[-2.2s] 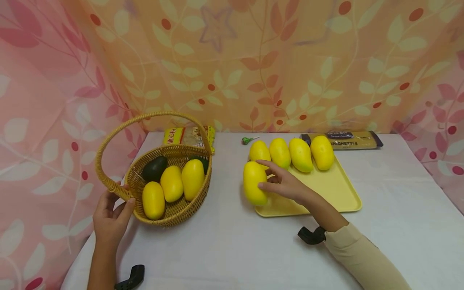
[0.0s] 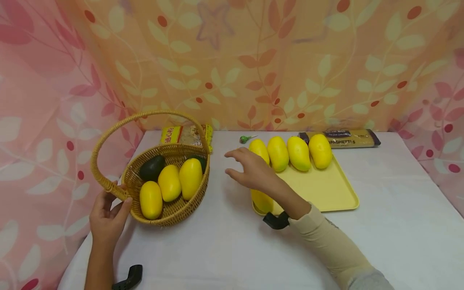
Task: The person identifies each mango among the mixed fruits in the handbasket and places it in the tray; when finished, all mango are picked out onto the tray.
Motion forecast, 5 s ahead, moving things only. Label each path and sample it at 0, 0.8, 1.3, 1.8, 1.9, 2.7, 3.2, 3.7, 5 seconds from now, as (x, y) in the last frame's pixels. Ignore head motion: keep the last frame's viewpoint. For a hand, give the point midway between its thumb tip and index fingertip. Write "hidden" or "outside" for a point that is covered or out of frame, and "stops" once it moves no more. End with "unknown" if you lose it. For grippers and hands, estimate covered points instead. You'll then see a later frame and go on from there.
yellow mango: (191, 178) (187, 178) (183, 175) (185, 173) (185, 173) (194, 175) (210, 179) (236, 177) (287, 184)
right hand: (224, 165) (179, 171) (174, 171) (177, 165) (179, 164) (192, 163) (210, 166) (236, 165) (287, 169)

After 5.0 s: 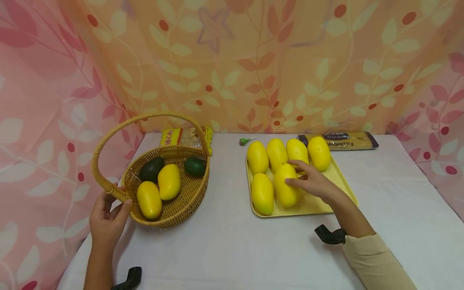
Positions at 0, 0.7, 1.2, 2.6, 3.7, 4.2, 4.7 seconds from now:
right hand: (286, 171) (286, 176) (289, 175) (165, 177) (161, 176) (161, 172) (170, 167)

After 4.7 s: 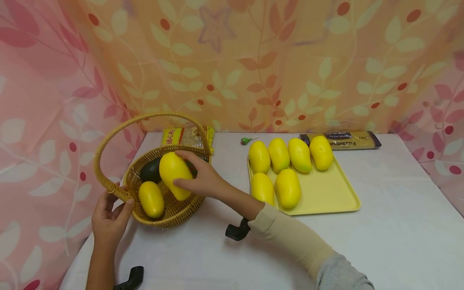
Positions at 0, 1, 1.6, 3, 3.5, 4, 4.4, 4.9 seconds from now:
yellow mango: (175, 175) (215, 171) (261, 170) (311, 186) stops
right hand: (172, 167) (215, 160) (263, 160) (310, 176) (311, 176) (303, 166) (238, 171) (142, 196)

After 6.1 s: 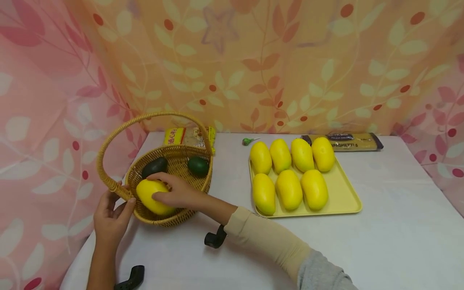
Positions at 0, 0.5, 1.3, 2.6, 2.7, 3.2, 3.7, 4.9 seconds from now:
yellow mango: (155, 197) (165, 189) (180, 181) (221, 170) (225, 169) (254, 165) (287, 164) (340, 185)
right hand: (147, 189) (161, 178) (183, 169) (227, 157) (232, 156) (262, 155) (297, 153) (341, 171)

